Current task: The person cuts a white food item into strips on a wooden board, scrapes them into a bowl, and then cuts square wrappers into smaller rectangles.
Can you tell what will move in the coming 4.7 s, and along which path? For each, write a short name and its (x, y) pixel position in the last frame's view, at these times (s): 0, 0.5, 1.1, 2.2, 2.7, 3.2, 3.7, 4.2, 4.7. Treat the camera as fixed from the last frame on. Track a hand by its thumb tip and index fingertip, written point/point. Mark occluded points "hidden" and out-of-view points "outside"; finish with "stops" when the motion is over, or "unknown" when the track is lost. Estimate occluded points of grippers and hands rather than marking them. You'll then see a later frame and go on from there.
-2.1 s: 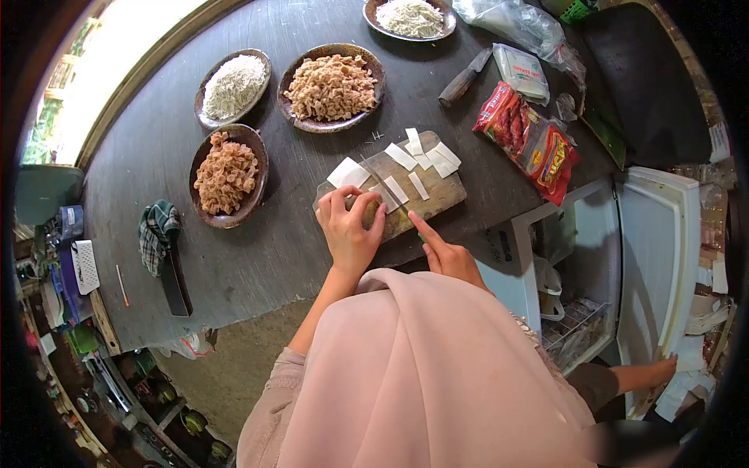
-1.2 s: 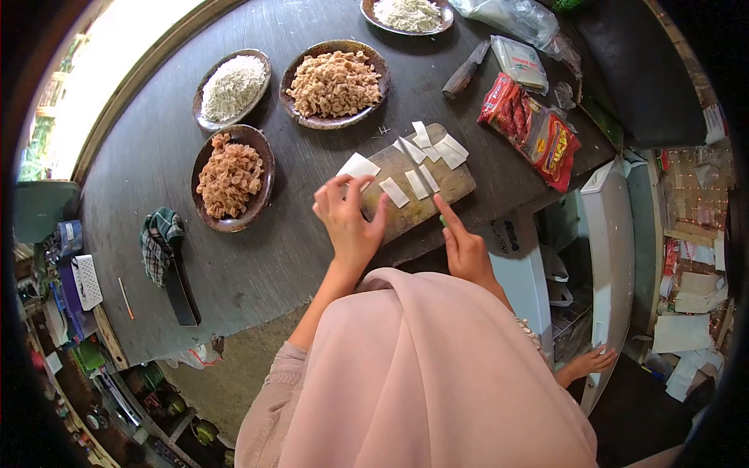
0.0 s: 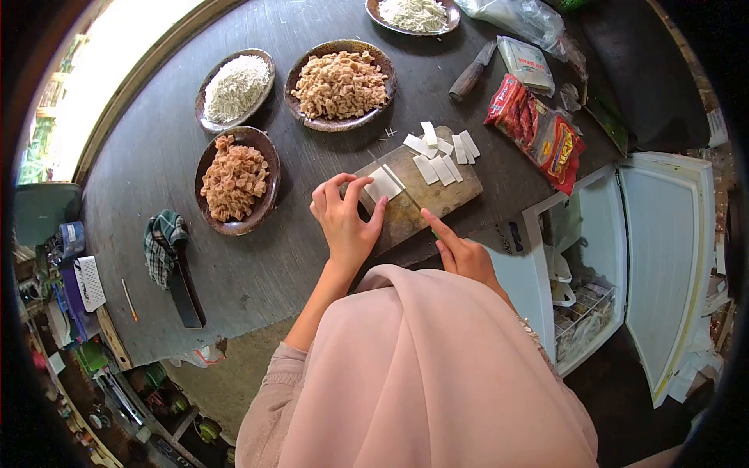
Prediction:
green-handled knife: (410, 198) (392, 189) (404, 198) (391, 201) (379, 188) (440, 198) (515, 158) (523, 138) (485, 129)
bunch of white wrapper strips: (442, 154) (442, 154) (442, 154) (442, 154) (442, 154) (442, 154) (465, 149) (465, 149) (457, 149)
left hand: (382, 199)/(370, 182) (382, 199)/(372, 184) (377, 199)/(369, 187) (373, 200)/(366, 190) (374, 200)/(367, 190) (376, 197)/(364, 176) (465, 157)/(455, 125) (465, 151)/(457, 134) (455, 155)/(464, 140)
right hand: (436, 245)/(428, 207) (423, 239)/(411, 203) (429, 248)/(421, 210) (419, 249)/(407, 212) (409, 239)/(397, 204) (459, 249)/(458, 211) (524, 206)/(530, 170) (536, 179)/(535, 145) (490, 153)/(493, 145)

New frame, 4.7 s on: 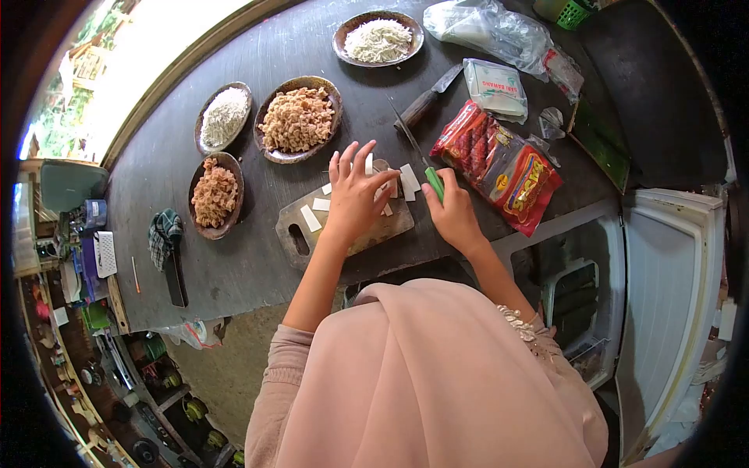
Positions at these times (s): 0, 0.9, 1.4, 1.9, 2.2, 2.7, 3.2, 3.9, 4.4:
green-handled knife: (424, 161) (440, 199) (438, 233) (438, 234) (416, 238) (442, 230) (445, 232) (430, 238) (378, 236)
bunch of white wrapper strips: (389, 183) (385, 186) (397, 187) (391, 195) (371, 198) (385, 192) (350, 184) (334, 196) (334, 196)
left hand: (387, 189)/(397, 174) (375, 179)/(379, 170) (405, 192)/(397, 168) (411, 182)/(401, 140) (375, 187)/(358, 144) (395, 191)/(397, 168) (389, 210)/(379, 174) (398, 226)/(389, 190) (339, 199)/(320, 184)
right hand: (425, 187)/(433, 178) (446, 218)/(453, 210) (446, 251)/(454, 246) (445, 254)/(449, 249) (431, 258)/(438, 246) (452, 250)/(460, 244) (455, 250)/(462, 243) (439, 256)/(444, 249) (398, 258)/(404, 248)

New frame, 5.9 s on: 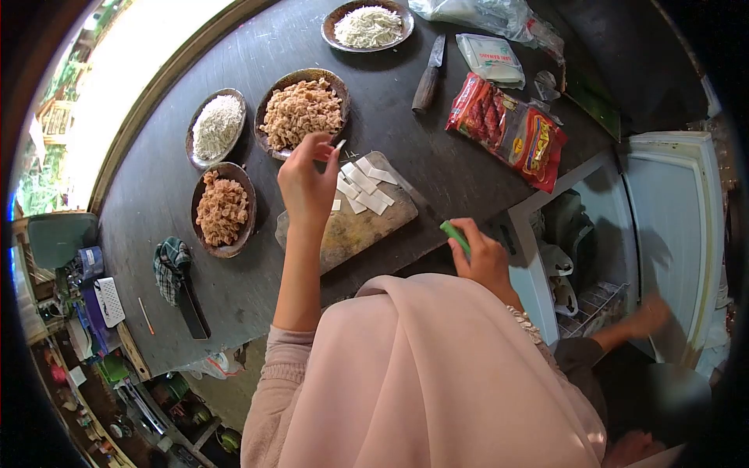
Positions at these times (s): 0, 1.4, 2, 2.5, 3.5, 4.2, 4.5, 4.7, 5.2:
green-handled knife: (431, 212) (418, 135) stops
bunch of white wrapper strips: (365, 186) (364, 185) (373, 189) (371, 186) (371, 186) (371, 182) (369, 182) (370, 182) (374, 167)
left hand: (340, 155)/(335, 143) (354, 218)/(342, 189) (351, 196)/(354, 154) (353, 204)/(327, 165) (358, 198)/(328, 164) (378, 207)/(340, 166) (379, 202)/(340, 166) (367, 204)/(328, 167) (369, 187)/(332, 157)
right hand: (451, 242)/(455, 223) (384, 206)/(380, 183) (377, 218)/(385, 162) (394, 188)/(390, 156) (400, 205)/(388, 171) (383, 187)/(363, 144) (374, 174)/(352, 148) (381, 166)/(355, 144) (382, 165)/(363, 137)

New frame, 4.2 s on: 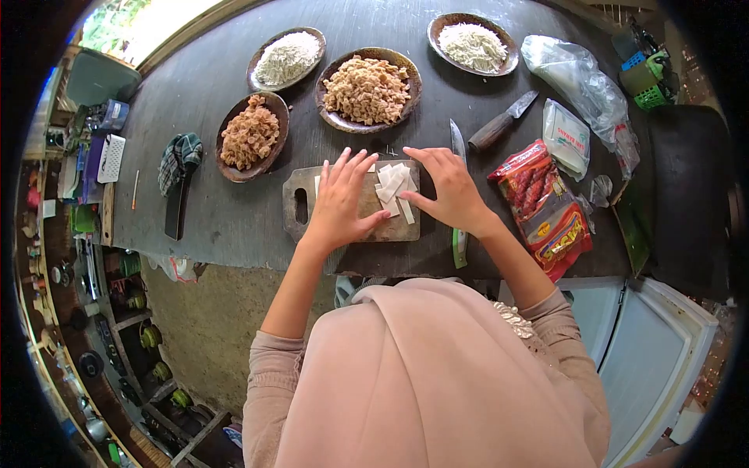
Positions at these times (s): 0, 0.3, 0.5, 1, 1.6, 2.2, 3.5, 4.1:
bunch of white wrapper strips: (394, 187) (393, 186) (394, 187) (406, 175) (405, 178) (414, 174) (460, 192) (415, 175)
left hand: (389, 213)/(375, 157) (392, 209)/(375, 157) (381, 204)/(364, 152) (390, 190)/(373, 145) (394, 187)/(384, 159) (405, 205)/(401, 181) (404, 206)/(399, 201) (365, 192)/(364, 171)
right hand: (403, 198)/(407, 149) (402, 181)/(396, 147) (412, 178)/(400, 145) (413, 178)/(411, 143) (409, 182)/(410, 144) (417, 177)/(426, 143) (470, 163)/(454, 159) (386, 165)/(399, 172)

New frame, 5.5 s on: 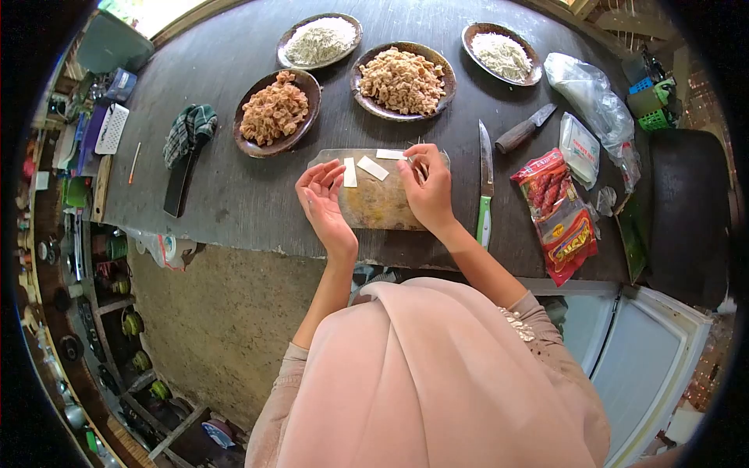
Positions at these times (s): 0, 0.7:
left hand: (302, 190)/(318, 165) (318, 149)/(329, 138)
right hand: (400, 161)/(409, 157) (409, 149)/(437, 135)

